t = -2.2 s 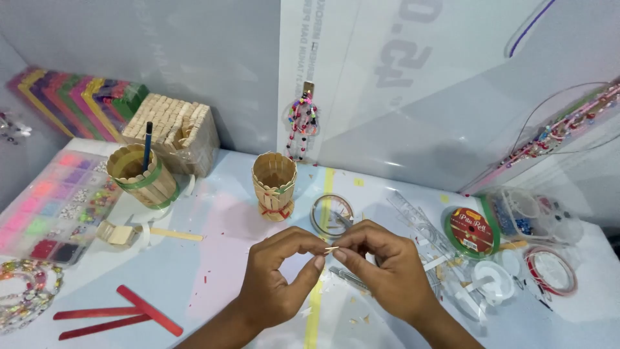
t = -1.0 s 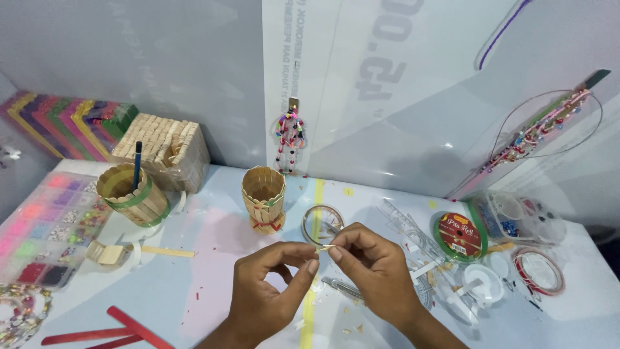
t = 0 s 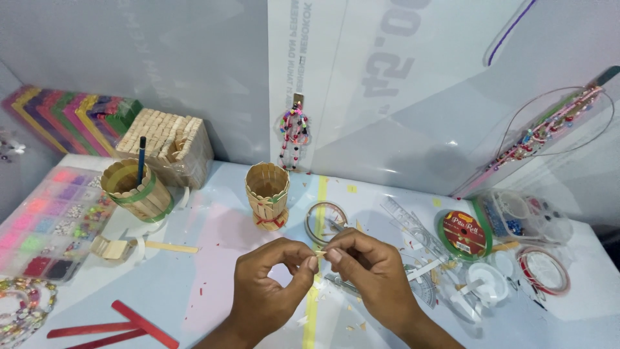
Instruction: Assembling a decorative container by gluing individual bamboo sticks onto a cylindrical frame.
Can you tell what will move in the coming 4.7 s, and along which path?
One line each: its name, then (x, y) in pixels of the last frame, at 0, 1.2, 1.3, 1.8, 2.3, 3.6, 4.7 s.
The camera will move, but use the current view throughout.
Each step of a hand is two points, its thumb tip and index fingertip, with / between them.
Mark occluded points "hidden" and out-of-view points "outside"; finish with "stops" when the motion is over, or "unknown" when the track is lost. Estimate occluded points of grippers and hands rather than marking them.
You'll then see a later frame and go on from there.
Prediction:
wooden stick vase with red and green trim: (267, 195) (267, 195) (267, 195) (267, 195) (267, 195) (260, 222) (262, 224)
tiny wooden decoration piece: (321, 253) (322, 253) (322, 252) (326, 244) (324, 223) (291, 186) (271, 200)
left hand: (314, 260)/(314, 264) (314, 260)/(314, 264) (316, 258)/(314, 262) (296, 248)/(302, 247) (251, 214)/(263, 184) (249, 205)/(253, 206) (261, 205)/(264, 207)
right hand: (331, 254)/(325, 259) (330, 255)/(327, 255) (331, 253)/(327, 256) (336, 244)/(332, 249) (332, 222)/(329, 224) (299, 183)/(298, 187) (280, 200)/(279, 199)

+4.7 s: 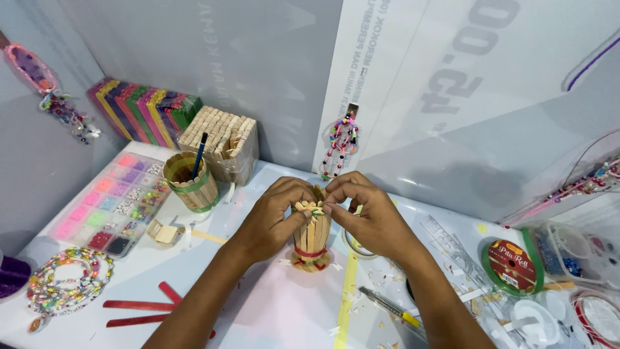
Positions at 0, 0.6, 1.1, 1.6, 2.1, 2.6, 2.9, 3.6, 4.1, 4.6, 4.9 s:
left hand: (310, 211)/(312, 213) (316, 213)/(312, 212) (315, 215)/(313, 213) (315, 214)/(314, 212) (316, 213)/(312, 211) (312, 213)/(310, 212) (312, 214)/(310, 212) (312, 214)/(311, 213) (312, 215)/(312, 212) (309, 221)/(306, 218) (309, 236)/(306, 170)
right hand: (328, 208)/(326, 207) (325, 209)/(325, 207) (325, 209)/(325, 208) (326, 207)/(324, 205) (328, 206)/(324, 202) (323, 207)/(323, 202) (320, 206)/(318, 199) (319, 206)/(314, 199) (319, 205)/(315, 200) (323, 212)/(314, 206) (332, 210)/(325, 208)

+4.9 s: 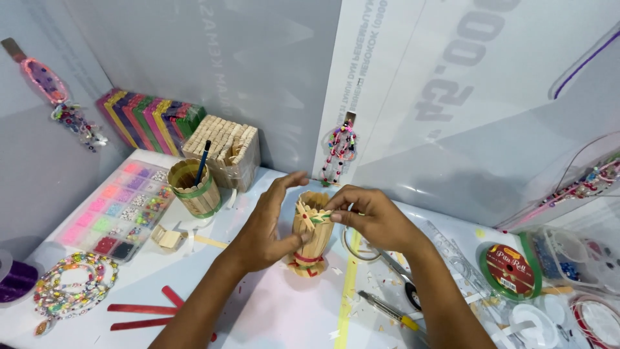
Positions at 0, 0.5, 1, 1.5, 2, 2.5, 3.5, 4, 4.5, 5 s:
wooden stick vase with red and green trim: (311, 235) (318, 224) (314, 222) (314, 221) (313, 223) (314, 223) stops
left hand: (308, 240)/(305, 176) (326, 245)/(309, 186) (323, 246)/(300, 183) (321, 244)/(296, 183) (317, 247)/(292, 181) (322, 249)/(297, 182) (323, 249)/(302, 185) stops
right hand: (331, 215)/(324, 212) (342, 215)/(337, 210) (337, 222)/(336, 218) (340, 223)/(337, 216) (337, 224)/(336, 222) (339, 224)/(337, 223) (342, 223)/(338, 217) (331, 220)/(331, 221) (331, 219)/(331, 218) (335, 216)/(333, 217)

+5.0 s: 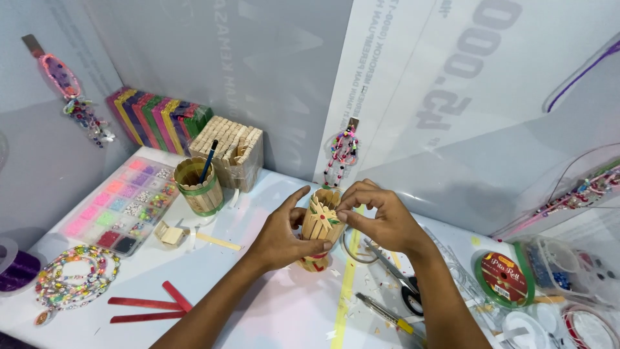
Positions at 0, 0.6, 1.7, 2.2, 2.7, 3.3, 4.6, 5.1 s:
wooden stick vase with red and green trim: (321, 226) (320, 228) (321, 229) (321, 230) (319, 223) (327, 226) (347, 237) (348, 235)
left hand: (327, 248)/(307, 189) (326, 250)/(307, 190) (328, 251)/(310, 191) (328, 249)/(311, 190) (328, 243)/(312, 186) (330, 243)/(307, 183) (332, 236)/(325, 233) (338, 240)/(335, 229)
right hand: (338, 216)/(336, 217) (338, 220)/(338, 218) (338, 219)/(334, 215) (340, 218)/(333, 207) (349, 201)/(346, 195) (379, 254)/(375, 246) (338, 260)/(361, 223) (342, 257)/(363, 222)

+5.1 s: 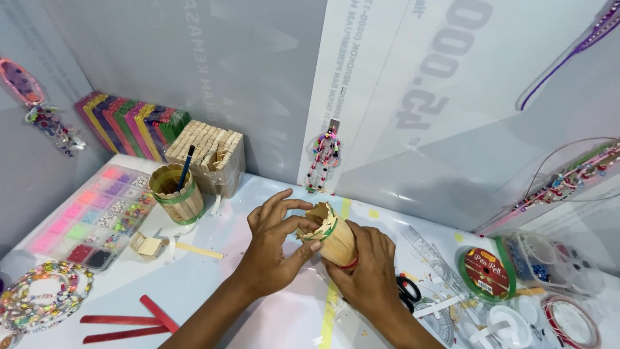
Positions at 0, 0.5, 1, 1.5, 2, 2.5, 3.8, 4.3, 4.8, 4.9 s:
left hand: (320, 244)/(317, 233) (317, 240)/(314, 242) (315, 241)/(314, 242) (319, 245)/(318, 238) (314, 246)/(310, 247) (317, 247)/(299, 252) (319, 246)/(314, 245) (316, 249)/(308, 249) stops
right hand: (327, 260)/(347, 224) (323, 265)/(343, 225) (331, 254)/(350, 225) (337, 251)/(353, 226) (334, 255)/(348, 225) (335, 252)/(347, 227) (348, 252)/(352, 224) (334, 261)/(348, 222) stops

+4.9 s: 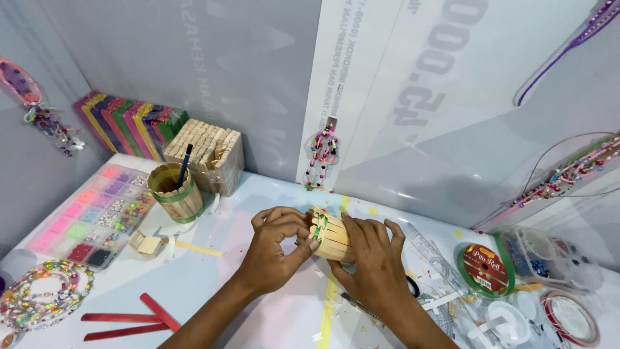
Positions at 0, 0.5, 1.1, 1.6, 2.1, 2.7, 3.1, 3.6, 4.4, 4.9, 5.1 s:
wooden stick vase with red and green trim: (330, 236) (328, 237) (327, 242) (319, 240) (316, 243) (312, 219) (304, 218) (316, 226) (322, 234) (326, 261) (326, 262)
left hand: (318, 246)/(307, 245) (319, 247)/(300, 250) (309, 237)/(302, 242) (312, 234)/(297, 245) (310, 237)/(289, 245) (322, 241)/(312, 211) (317, 241)/(302, 206) (320, 255)/(316, 213) (321, 264)/(323, 227) (326, 282)/(334, 232) (325, 279)/(335, 233)
right hand: (330, 258)/(344, 218) (341, 255)/(343, 224) (324, 267)/(342, 216) (327, 260)/(335, 226) (323, 275)/(330, 225) (297, 255)/(312, 222) (297, 254)/(317, 214) (298, 266)/(308, 235) (308, 269)/(298, 257) (303, 265)/(306, 235) (303, 263)/(315, 227)

